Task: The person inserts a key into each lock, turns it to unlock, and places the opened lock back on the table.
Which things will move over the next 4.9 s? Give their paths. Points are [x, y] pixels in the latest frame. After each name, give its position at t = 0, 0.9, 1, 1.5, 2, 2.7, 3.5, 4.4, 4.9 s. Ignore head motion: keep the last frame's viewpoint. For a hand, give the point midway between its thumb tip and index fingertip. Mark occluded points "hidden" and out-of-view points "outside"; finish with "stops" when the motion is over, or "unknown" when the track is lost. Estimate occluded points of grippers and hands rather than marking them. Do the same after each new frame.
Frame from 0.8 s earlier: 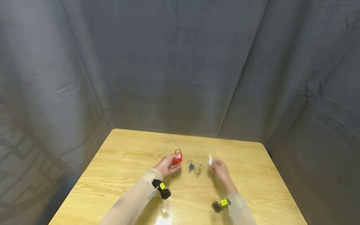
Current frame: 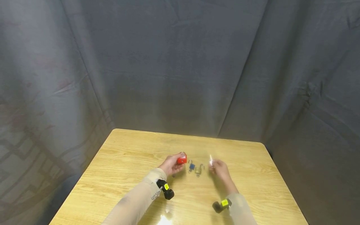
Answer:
long silver key: [211, 161] [211, 161] [211, 161] [198, 160] [187, 166] [185, 168] [185, 168] [184, 166] [184, 164]
right hand: [214, 164] [215, 164] [215, 164] [200, 165] [189, 172] [187, 172] [186, 172] [187, 169] [187, 167]

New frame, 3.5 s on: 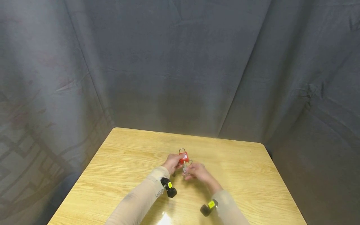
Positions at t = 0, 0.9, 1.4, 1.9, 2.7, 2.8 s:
long silver key: [185, 168] [185, 166] [184, 164] [184, 162] stops
right hand: [186, 172] [187, 169] [187, 166] [185, 163] [182, 168] [182, 168]

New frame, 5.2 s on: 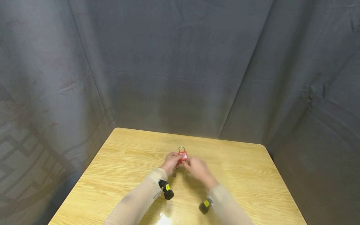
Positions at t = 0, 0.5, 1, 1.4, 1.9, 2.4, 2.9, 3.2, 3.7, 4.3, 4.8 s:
red padlock: [183, 155] [183, 156] [186, 159] [189, 162] [192, 165] [192, 165] [191, 165] [191, 165] [190, 164] stops
long silver key: hidden hidden [186, 168] [188, 171] [191, 174] [191, 174] [190, 174] [189, 174] [189, 174] stops
left hand: [184, 157] [185, 158] [187, 159] [190, 162] [194, 167] [193, 166] [193, 166] [193, 166] [192, 164] [191, 164] [189, 165]
right hand: [186, 167] [185, 168] [192, 150] [187, 154] [189, 155] [191, 152] [192, 152] [190, 152] [188, 153] [198, 154] [216, 163]

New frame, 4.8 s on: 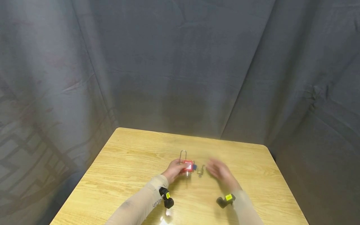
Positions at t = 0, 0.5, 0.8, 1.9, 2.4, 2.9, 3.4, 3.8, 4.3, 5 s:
red padlock: [188, 165] [187, 165] [186, 163] [186, 171] stops
left hand: [190, 165] [189, 165] [188, 163] [187, 172] [187, 173] [188, 173] [188, 172] [188, 172] [188, 172] [186, 169]

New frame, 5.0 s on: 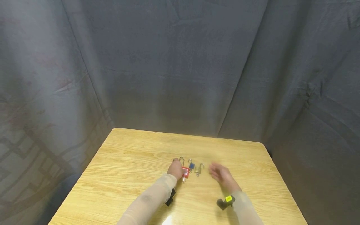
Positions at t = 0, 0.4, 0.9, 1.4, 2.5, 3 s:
left hand: [183, 168] [185, 170] [186, 173] [180, 160] [159, 160] [159, 162]

